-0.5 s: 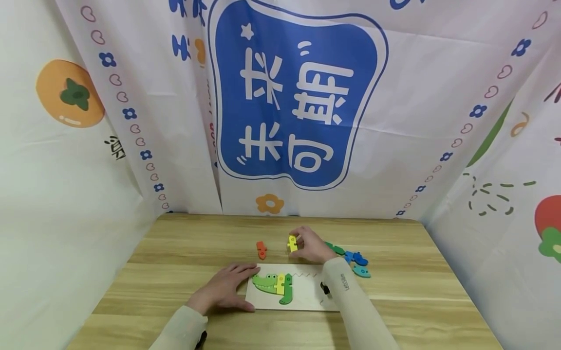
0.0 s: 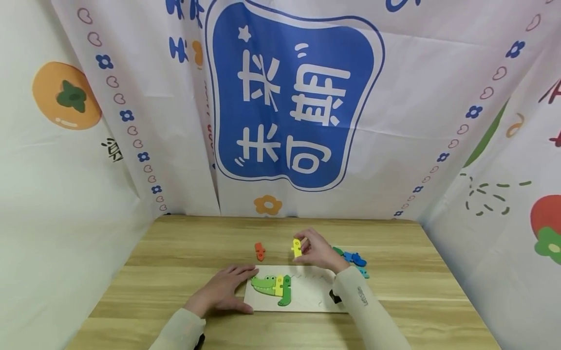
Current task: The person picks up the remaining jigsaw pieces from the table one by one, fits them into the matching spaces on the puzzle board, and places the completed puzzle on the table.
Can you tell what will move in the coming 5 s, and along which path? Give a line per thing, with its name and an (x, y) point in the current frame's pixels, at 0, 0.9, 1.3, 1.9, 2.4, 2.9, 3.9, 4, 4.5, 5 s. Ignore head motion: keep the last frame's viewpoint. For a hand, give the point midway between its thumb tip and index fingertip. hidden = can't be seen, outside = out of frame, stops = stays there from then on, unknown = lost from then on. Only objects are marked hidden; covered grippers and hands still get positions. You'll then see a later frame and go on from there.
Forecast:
yellow puzzle piece: (297, 248) (300, 268) (298, 275) (295, 283) stops
right hand: (285, 248) (289, 268) (287, 275) (284, 284) (284, 286) (282, 286) (299, 279) (303, 279) (332, 289) (334, 291)

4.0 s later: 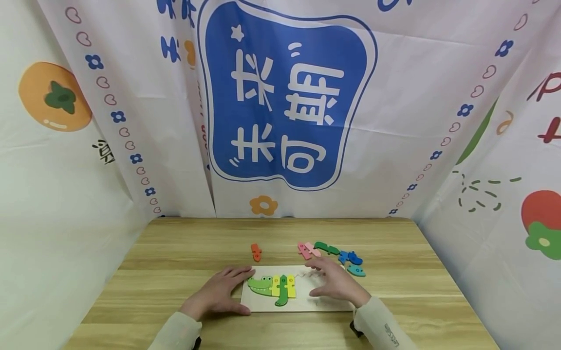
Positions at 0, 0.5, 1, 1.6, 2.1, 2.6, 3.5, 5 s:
orange puzzle piece: (256, 253) (256, 253) (256, 253) (256, 253) (257, 254) (254, 256) (253, 246) (266, 264)
left hand: (247, 289) (247, 289) (246, 289) (246, 254) (246, 254) (242, 259) (247, 242) (262, 262)
right hand: (299, 279) (328, 288) (330, 290) unknown

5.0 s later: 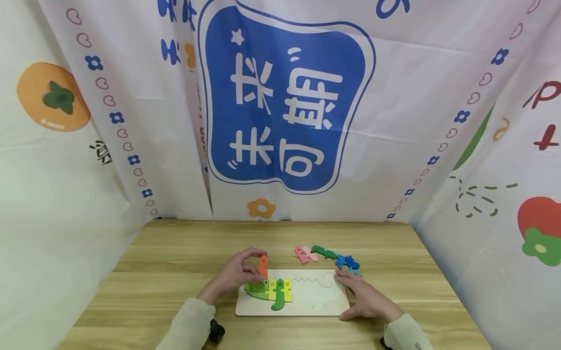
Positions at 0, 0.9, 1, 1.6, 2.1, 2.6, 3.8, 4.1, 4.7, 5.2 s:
orange puzzle piece: (263, 267) (265, 275) (265, 275) (276, 280) (290, 285) (296, 289) stops
left hand: (259, 265) (260, 274) (261, 274) (272, 278) (286, 284) (293, 289) (291, 292) (291, 291) (258, 287) (243, 291)

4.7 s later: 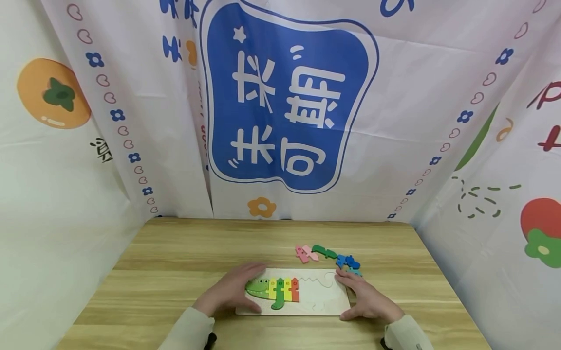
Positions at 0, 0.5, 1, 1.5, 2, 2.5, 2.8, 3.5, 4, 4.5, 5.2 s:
left hand: (258, 286) (244, 290) (243, 289) unknown

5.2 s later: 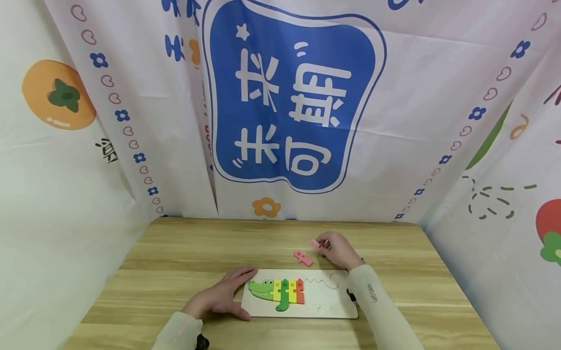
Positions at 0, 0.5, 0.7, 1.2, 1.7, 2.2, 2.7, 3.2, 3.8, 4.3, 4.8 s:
light pink puzzle piece: (316, 244) (316, 242) (317, 240) (320, 244) (322, 238) (321, 239) (314, 239) (319, 233) (321, 234) (323, 233) (321, 239)
right hand: (307, 247) (309, 242) (309, 238) (309, 236) (309, 238) (309, 239) (308, 237) (309, 233) (310, 232) (312, 232) (311, 238)

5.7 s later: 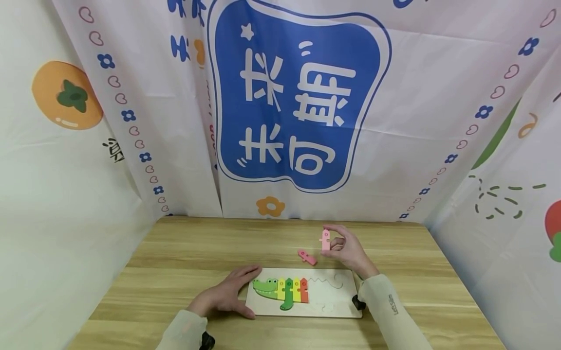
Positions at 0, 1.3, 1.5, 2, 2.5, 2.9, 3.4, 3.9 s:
light pink puzzle piece: (325, 240) (317, 272) (315, 278) (312, 285) (311, 287) stops
right hand: (315, 239) (304, 270) (302, 276) (301, 285) (300, 289) stops

